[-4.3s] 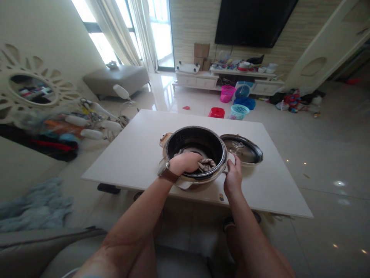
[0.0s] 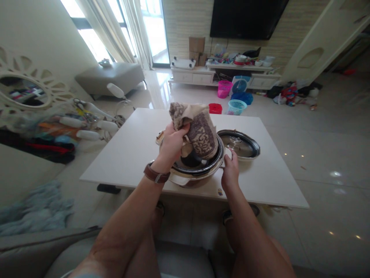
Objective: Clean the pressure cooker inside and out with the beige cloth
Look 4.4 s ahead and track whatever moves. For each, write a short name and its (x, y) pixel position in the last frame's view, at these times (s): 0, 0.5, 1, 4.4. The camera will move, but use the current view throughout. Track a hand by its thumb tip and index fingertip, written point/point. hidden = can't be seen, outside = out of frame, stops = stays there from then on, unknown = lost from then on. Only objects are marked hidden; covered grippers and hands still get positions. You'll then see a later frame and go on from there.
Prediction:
beige and brown patterned cloth: (197, 131) (152, 123) (134, 145) hidden
left hand: (191, 125)/(190, 119) (132, 117)/(145, 115) (126, 145)/(119, 144) (159, 143)/(159, 145)
right hand: (226, 154)/(228, 147) (227, 154)/(229, 147) (222, 163)/(233, 155) unknown

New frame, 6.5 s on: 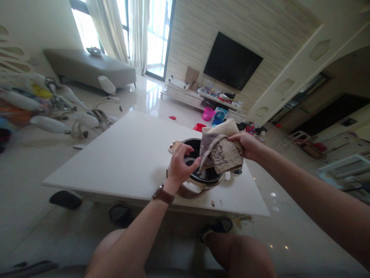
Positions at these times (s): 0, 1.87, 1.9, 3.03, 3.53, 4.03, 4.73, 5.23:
beige and brown patterned cloth: (221, 149) (276, 166) (276, 166) (242, 195) (252, 203) (256, 202) (269, 201) (261, 203)
left hand: (197, 158)/(192, 152) (221, 154)/(220, 159) (224, 157)/(223, 162) (223, 223)/(222, 226) (224, 223)/(222, 227) (238, 201)/(241, 199) (265, 184)/(267, 186) (244, 197)/(246, 191)

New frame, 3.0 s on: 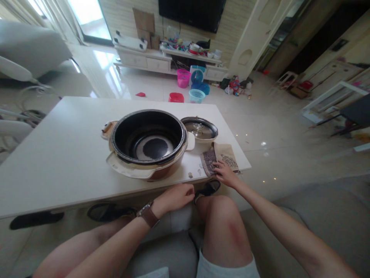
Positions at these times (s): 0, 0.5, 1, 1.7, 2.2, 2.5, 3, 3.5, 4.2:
beige and brown patterned cloth: (220, 159) (234, 162) (235, 162) (246, 157) (241, 160) (239, 160) (244, 153) (235, 151) (230, 145)
left hand: (193, 196)/(194, 199) (195, 196)/(195, 199) (214, 167)/(217, 164) (241, 141)/(243, 143) (223, 159)/(225, 153) (221, 151)/(222, 153) (258, 123)/(260, 127) (265, 112)/(269, 110) (257, 101)/(262, 101)
right hand: (217, 176)/(214, 173) (258, 155)/(257, 155) (260, 155)/(258, 159) (264, 151)/(267, 153) (256, 155)/(259, 154) (251, 161)/(258, 154) (246, 156)/(246, 151) (244, 164)/(238, 166) (221, 160)/(226, 158)

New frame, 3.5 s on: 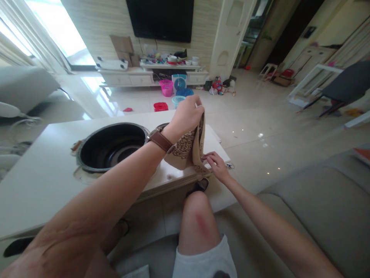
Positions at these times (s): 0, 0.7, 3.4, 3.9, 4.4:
beige and brown patterned cloth: (191, 147) (182, 143) (240, 167) (249, 163) (239, 175)
left hand: (198, 109)/(202, 107) (187, 102)/(190, 101) (190, 156)/(182, 157) (179, 140)/(178, 145) (200, 152)/(194, 146)
right hand: (207, 158)/(204, 160) (184, 157)/(189, 155) unknown

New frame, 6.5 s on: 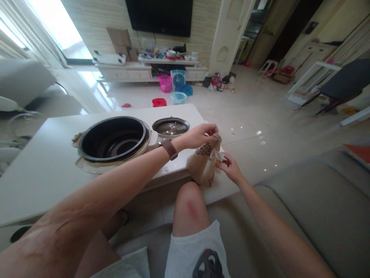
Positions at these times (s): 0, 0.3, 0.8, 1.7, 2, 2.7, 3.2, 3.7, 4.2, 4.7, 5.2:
beige and brown patterned cloth: (205, 162) (197, 163) (192, 167) (186, 163) (185, 162) (207, 133) (211, 146) (215, 131) (203, 154) stops
left hand: (217, 140)/(215, 138) (207, 143)/(206, 140) (196, 152)/(193, 149) (185, 142)/(182, 138) (180, 140)/(178, 136) (176, 107)/(171, 104) (185, 130)/(184, 128) (183, 110)/(180, 108) (182, 163)/(180, 164) (182, 154)/(179, 154) (186, 144)/(185, 144)
right hand: (215, 163)/(217, 159) (209, 171)/(206, 164) (201, 170)/(205, 170) (200, 181)/(203, 179) (206, 179)/(208, 179) (241, 113)/(240, 113) (246, 135)/(244, 135) (256, 111)/(252, 108) (233, 163)/(232, 165) (230, 156)/(229, 157) (220, 146)/(220, 146)

